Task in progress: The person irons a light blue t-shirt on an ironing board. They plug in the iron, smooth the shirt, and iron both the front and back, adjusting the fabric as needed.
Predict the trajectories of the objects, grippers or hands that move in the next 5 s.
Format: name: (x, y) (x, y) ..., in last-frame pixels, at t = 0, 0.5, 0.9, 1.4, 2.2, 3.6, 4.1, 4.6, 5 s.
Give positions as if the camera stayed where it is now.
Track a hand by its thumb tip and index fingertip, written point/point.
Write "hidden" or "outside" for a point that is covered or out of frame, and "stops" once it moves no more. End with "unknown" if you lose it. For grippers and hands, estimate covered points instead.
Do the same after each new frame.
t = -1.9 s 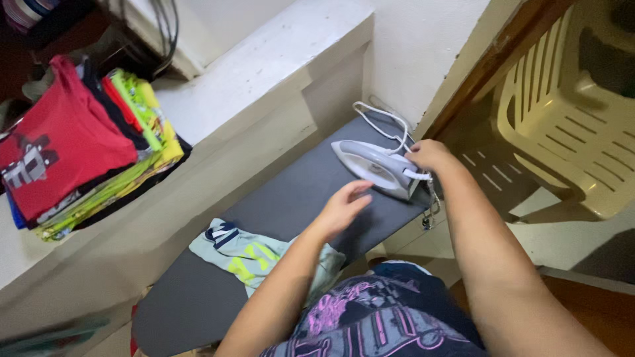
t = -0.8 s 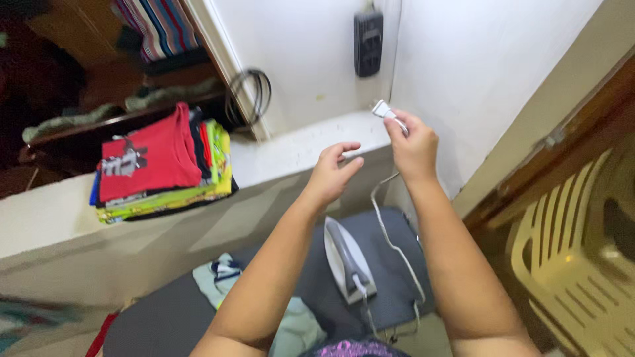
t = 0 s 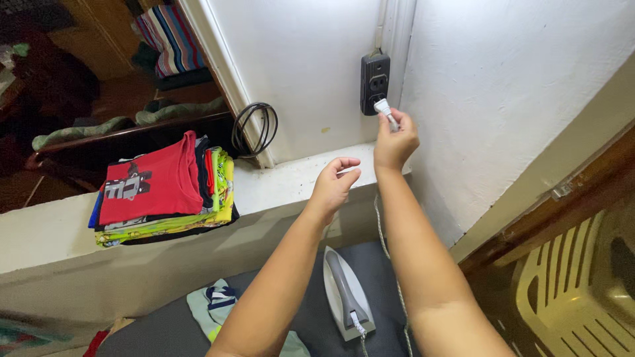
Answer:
white and grey clothes iron: (347, 294) (347, 294) (337, 246) (332, 289) (334, 299) (360, 269) (355, 281) stops
light blue NYC t-shirt: (220, 312) (220, 312) (220, 312) (220, 312) (220, 312) (220, 312) (244, 332) outside (139, 316)
white power plug with cord: (383, 108) (371, 101) hidden hidden hidden hidden hidden hidden hidden
left hand: (359, 171)/(358, 163) (348, 184)/(348, 178) (328, 245)/(326, 238) (343, 300)/(338, 283) (340, 304)/(340, 290) (295, 307)/(293, 292) (226, 335)/(208, 328) outside (171, 320)/(176, 286)
right hand: (382, 114)/(392, 112) (370, 106)/(381, 101) (335, 246)/(348, 231) (348, 291)/(346, 280) (355, 298)/(350, 288) (364, 300)/(371, 287) (375, 324)/(385, 314) outside/(291, 356) (244, 298)/(237, 274)

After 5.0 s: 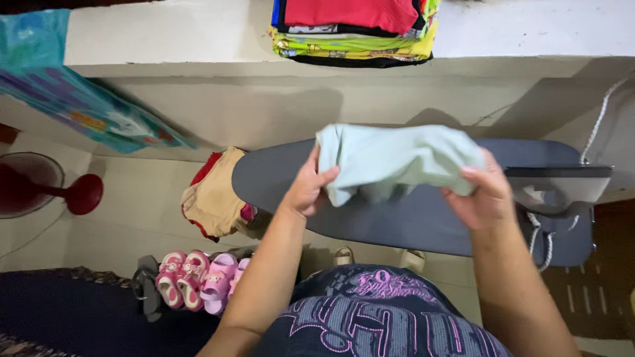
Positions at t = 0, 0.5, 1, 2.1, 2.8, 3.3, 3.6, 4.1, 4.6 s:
light blue NYC t-shirt: (395, 159) (360, 192) (361, 187) (368, 175) (374, 146) (356, 191) (359, 186) (361, 192) (361, 193)
left hand: (339, 170)/(332, 136) (317, 218)/(306, 192) (321, 213)/(297, 190) (351, 196)/(357, 195) (330, 179)/(323, 157) (330, 218)/(311, 196) (377, 209)/(378, 184) (386, 179)/(386, 163) (385, 165)/(389, 163)
right hand: (467, 174)/(450, 144) (386, 267)/(386, 269) (443, 204)/(445, 206) (427, 182)/(428, 179) (439, 141)/(450, 121) (411, 211)/(420, 186) (420, 214)/(436, 191) (419, 219)/(435, 197) (413, 217)/(430, 195)

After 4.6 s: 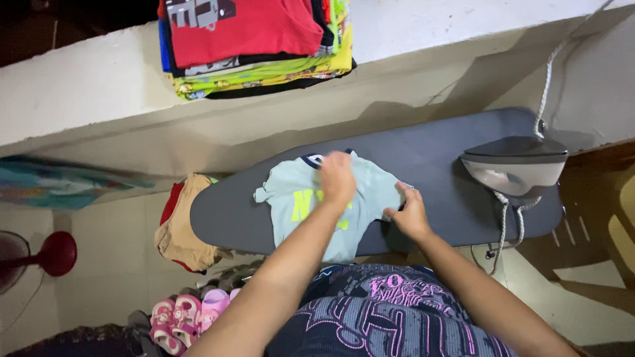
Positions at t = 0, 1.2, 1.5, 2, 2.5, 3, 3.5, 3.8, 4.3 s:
white and grey clothes iron: (516, 166) (516, 166) (516, 166) (492, 164) (439, 195) (438, 192) (461, 158) (447, 216) (501, 170)
light blue NYC t-shirt: (327, 203) (318, 200) stops
left hand: (346, 165)/(350, 162) (350, 225)/(354, 219) (382, 203)/(383, 181) (390, 212)/(392, 184) (337, 204)/(324, 178) stops
right hand: (386, 211)/(398, 184) (382, 220)/(381, 217) (387, 227)/(386, 221) (475, 176)/(512, 173) (430, 192)/(450, 195) (431, 201)/(449, 194) (450, 161)/(471, 154) (440, 223)/(457, 217) (430, 180)/(443, 152)

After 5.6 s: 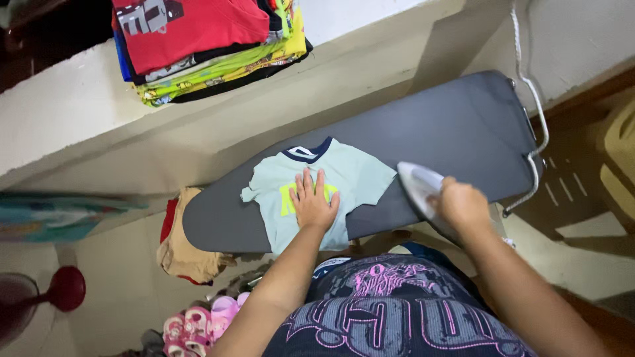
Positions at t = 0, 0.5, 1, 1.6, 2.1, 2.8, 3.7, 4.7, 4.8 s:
white and grey clothes iron: (433, 198) (425, 174) (430, 171) (424, 183) (371, 169) (364, 172) (377, 192) (392, 200) (393, 195)
left hand: (337, 195)/(320, 171) (335, 194)/(317, 171) (338, 195)/(320, 171) (336, 197)/(319, 173) (326, 199)/(306, 173) stops
right hand: (428, 200)/(447, 193) (423, 173)/(438, 168) (428, 170)/(444, 163) (420, 166)/(434, 142) (361, 153)/(369, 129) (354, 159)/(361, 137) (369, 179)/(374, 156) (386, 188)/(393, 164) (389, 184)/(394, 160)

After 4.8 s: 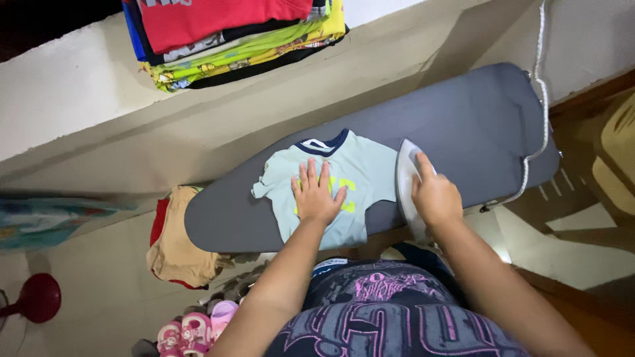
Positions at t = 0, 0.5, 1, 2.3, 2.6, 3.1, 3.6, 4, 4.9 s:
white and grey clothes iron: (415, 188) (462, 157) (481, 151) (473, 147) (415, 194) (404, 178) (392, 163) (386, 152) (400, 175)
light blue NYC t-shirt: (325, 186) (331, 191) (342, 193) (333, 170) (332, 175) (326, 170) stops
left hand: (345, 190)/(324, 162) (329, 183)/(319, 166) (313, 191)/(306, 183) (371, 213)/(376, 205) (368, 208)/(358, 191) (346, 164)/(342, 143) (345, 147)/(339, 138) (342, 147)/(335, 141) (339, 145)/(336, 144)
right hand: (415, 177)/(421, 153) (465, 139)/(470, 114) (415, 167)/(413, 163) (474, 142)/(491, 124) (416, 195)/(427, 188) (403, 179)/(416, 175) (391, 171)/(404, 162) (382, 156)/(396, 145) (403, 183)/(417, 175)

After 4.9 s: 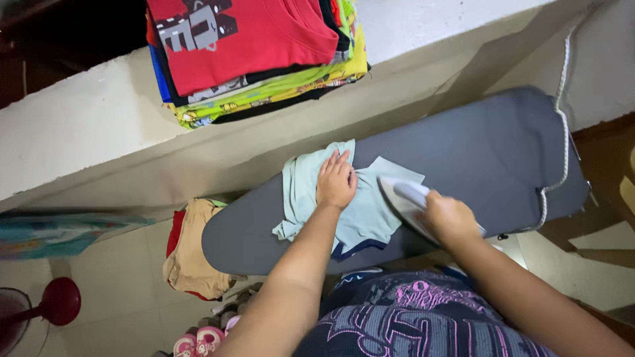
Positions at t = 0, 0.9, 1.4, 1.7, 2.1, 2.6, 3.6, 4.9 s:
white and grey clothes iron: (415, 206) (398, 190) (394, 172) (403, 202) (415, 192) (439, 189) (509, 178) (509, 178)
light blue NYC t-shirt: (345, 198) (345, 198) (345, 198) (345, 198) (345, 198) (345, 198) (390, 170) (351, 203)
left hand: (353, 173)/(350, 171) (349, 173)/(346, 168) (348, 172)/(346, 167) (348, 173)/(345, 167) (348, 173)/(345, 167) (350, 177)/(347, 172) (378, 190)/(372, 187) (369, 253)/(363, 241)
right hand: (418, 214)/(432, 206) (397, 197)/(412, 189) (390, 174)/(404, 164) (404, 206)/(418, 200) (413, 199)/(430, 192) (436, 195)/(455, 186) (451, 171)/(456, 166) (405, 192)/(406, 189)

